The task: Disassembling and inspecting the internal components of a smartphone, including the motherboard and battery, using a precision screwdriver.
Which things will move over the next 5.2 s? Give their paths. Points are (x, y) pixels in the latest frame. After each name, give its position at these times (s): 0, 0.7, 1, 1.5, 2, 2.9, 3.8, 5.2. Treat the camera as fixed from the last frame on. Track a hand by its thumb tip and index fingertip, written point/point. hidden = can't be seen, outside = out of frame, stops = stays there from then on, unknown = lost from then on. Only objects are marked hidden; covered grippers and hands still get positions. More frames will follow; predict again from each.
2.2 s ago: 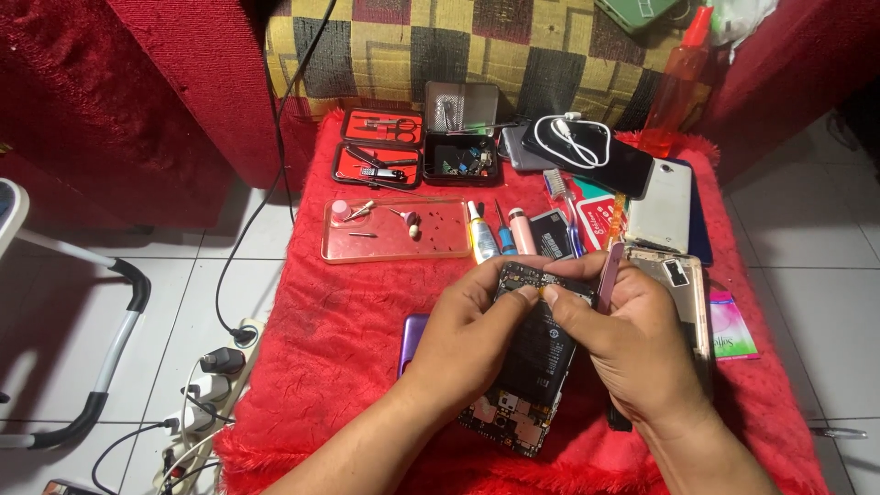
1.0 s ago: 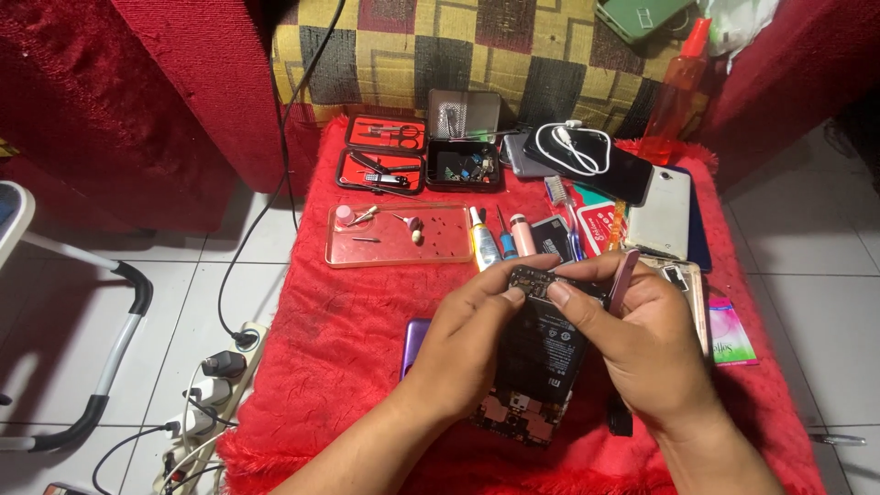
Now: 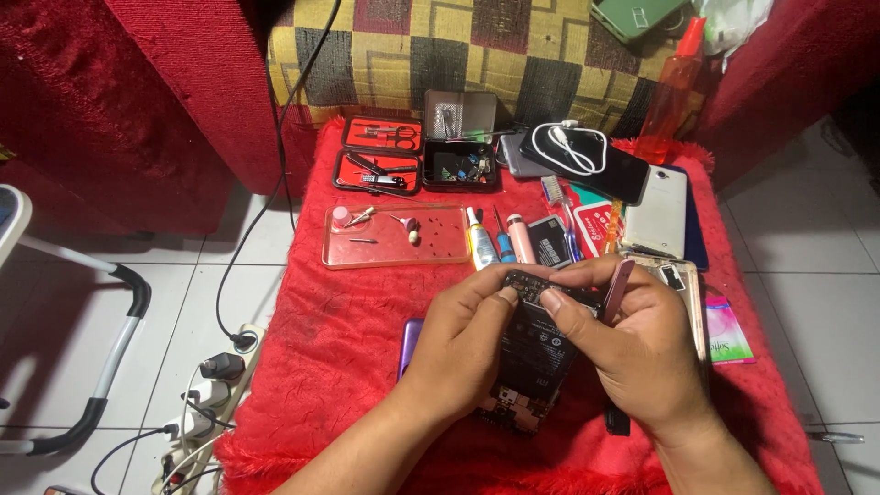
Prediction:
opened smartphone with exposed battery: (532, 353) (532, 356) (534, 352) (546, 343) (542, 346) (519, 342) (462, 255) (519, 351)
pink tweezers: (616, 293) (615, 296) (618, 295) (641, 294) (630, 291) (645, 266) (589, 337) (589, 337)
small black plastic phone cover piece: (616, 415) (616, 415) (616, 415) (616, 415) (616, 415) (616, 415) (616, 415) (625, 234)
left hand: (506, 298)/(550, 281) (506, 302)/(549, 283) (508, 299)/(548, 271) (522, 292)/(550, 279) (520, 294)/(544, 279) (500, 272)/(517, 272) (439, 192)/(453, 194) (447, 219)/(536, 245)
right hand: (558, 310)/(563, 288) (554, 311)/(560, 291) (557, 310)/(565, 285) (569, 304)/(583, 280) (562, 302)/(571, 281) (638, 256)/(608, 238) (594, 281)/(610, 254) (650, 255)/(617, 220)

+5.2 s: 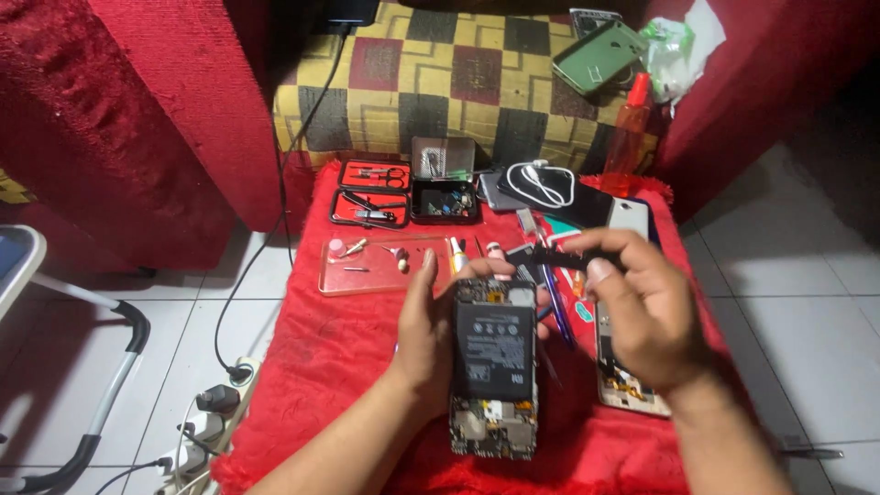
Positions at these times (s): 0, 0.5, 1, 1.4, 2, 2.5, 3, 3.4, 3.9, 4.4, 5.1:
opened smartphone with exposed battery: (494, 367) (508, 382) (511, 385) (514, 385) (515, 349) (528, 323) (537, 318) (532, 321) (530, 331) (534, 350) (375, 247)
small black plastic phone cover piece: (569, 257) (538, 297) (520, 311) (521, 309) (521, 281) (543, 275) (548, 280) (542, 283) (535, 282) (545, 282) hidden
left hand: (427, 252)/(505, 272) (429, 266)/(523, 285) (438, 270)/(522, 266) (489, 322)/(509, 267) (499, 291)/(505, 267) (502, 283)/(531, 279) (508, 291)/(535, 271) (504, 292)/(526, 283) (509, 291)/(525, 285) (506, 292)/(536, 285) (318, 206)/(343, 207)
right hand: (600, 276)/(571, 248) (543, 326)/(537, 289) (534, 339)/(520, 295) (545, 341)/(521, 297) (552, 301)/(534, 301) (571, 309)/(566, 293) (576, 306)/(567, 283) (568, 311)/(566, 294) (584, 320)/(559, 297) (584, 305)/(572, 310) (477, 417)/(467, 341)

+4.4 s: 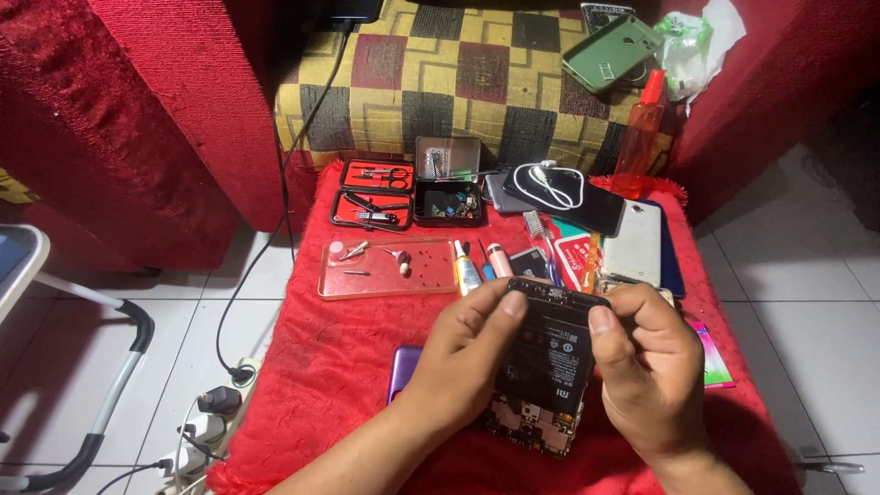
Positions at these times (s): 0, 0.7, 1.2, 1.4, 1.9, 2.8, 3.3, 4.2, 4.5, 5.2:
opened smartphone with exposed battery: (545, 366) (381, 255) (401, 265) (369, 266) (484, 350) (449, 390) (455, 397) (458, 380) stops
glossy purple phone: (408, 374) (408, 374) (470, 367) (471, 346) (665, 207) (572, 195) stops
pink pen-shaped tool: (500, 261) (500, 261) (500, 261) (500, 261) (500, 261) (500, 261) (534, 280) (504, 284) stops
blue precision screwdriver: (488, 271) (488, 271) (488, 271) (488, 271) (488, 271) (488, 271) (488, 271) (488, 271) (520, 311) (760, 250)
left hand: (516, 305)/(548, 297) (324, 211)/(350, 212) (349, 207)/(363, 212) (325, 204)/(369, 180) (484, 270)/(496, 257) (486, 335)/(481, 317) (492, 380)/(462, 331) (513, 390)/(479, 342) (507, 387)/(474, 340) (514, 387)/(479, 331)
right hand: (599, 320)/(586, 324) (484, 432)/(475, 353) (470, 403)/(470, 342) (494, 357)/(485, 338) (687, 249)/(703, 214) (557, 311)/(549, 305) (555, 299)/(552, 278) (582, 280)/(593, 279) (517, 343)/(541, 337) (765, 218)/(781, 194)

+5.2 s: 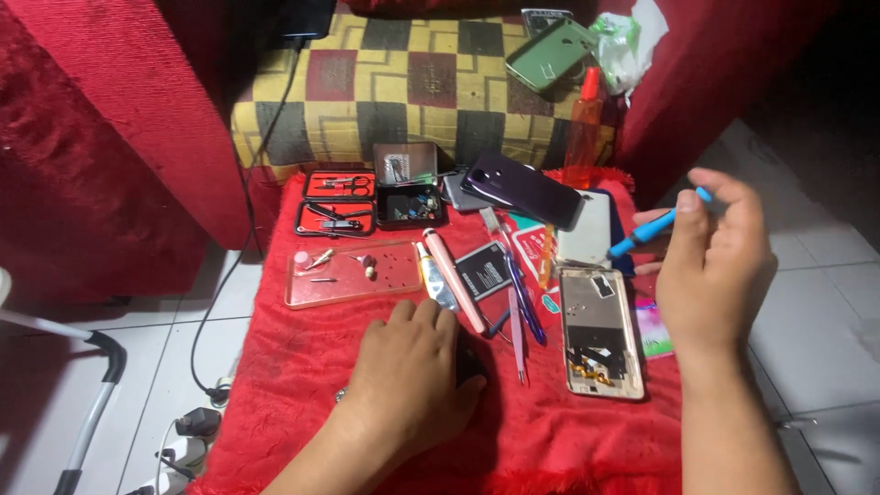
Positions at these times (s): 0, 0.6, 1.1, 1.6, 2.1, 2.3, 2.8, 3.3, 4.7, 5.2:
opened smartphone with exposed battery: (419, 378) (426, 386) (423, 388) (404, 397) stops
pink tweezers: (517, 333) (517, 333) (517, 333) (517, 333) (517, 333) (517, 333) (494, 341) stops
blue precision screwdriver: (650, 228) (638, 254) (631, 260) (617, 264) (571, 284) (548, 293) (536, 294) (561, 277) (588, 288) (567, 305)
left hand: (479, 379)/(442, 329) (461, 371)/(419, 343) (457, 388)/(420, 348) (508, 343)/(496, 310) (475, 346)/(432, 332) (443, 342)/(413, 342) (454, 356)/(464, 342) (485, 358)/(465, 348) (487, 336)/(471, 300) (490, 344)/(461, 237)
right hand: (683, 200)/(696, 178) (626, 263)/(666, 210) (623, 266)/(660, 216) (618, 268)/(677, 223) (574, 288)/(621, 238) (551, 294)/(583, 249) (536, 300)/(574, 249) (555, 278)/(591, 235) (572, 305)/(655, 242) (557, 329)/(654, 278)

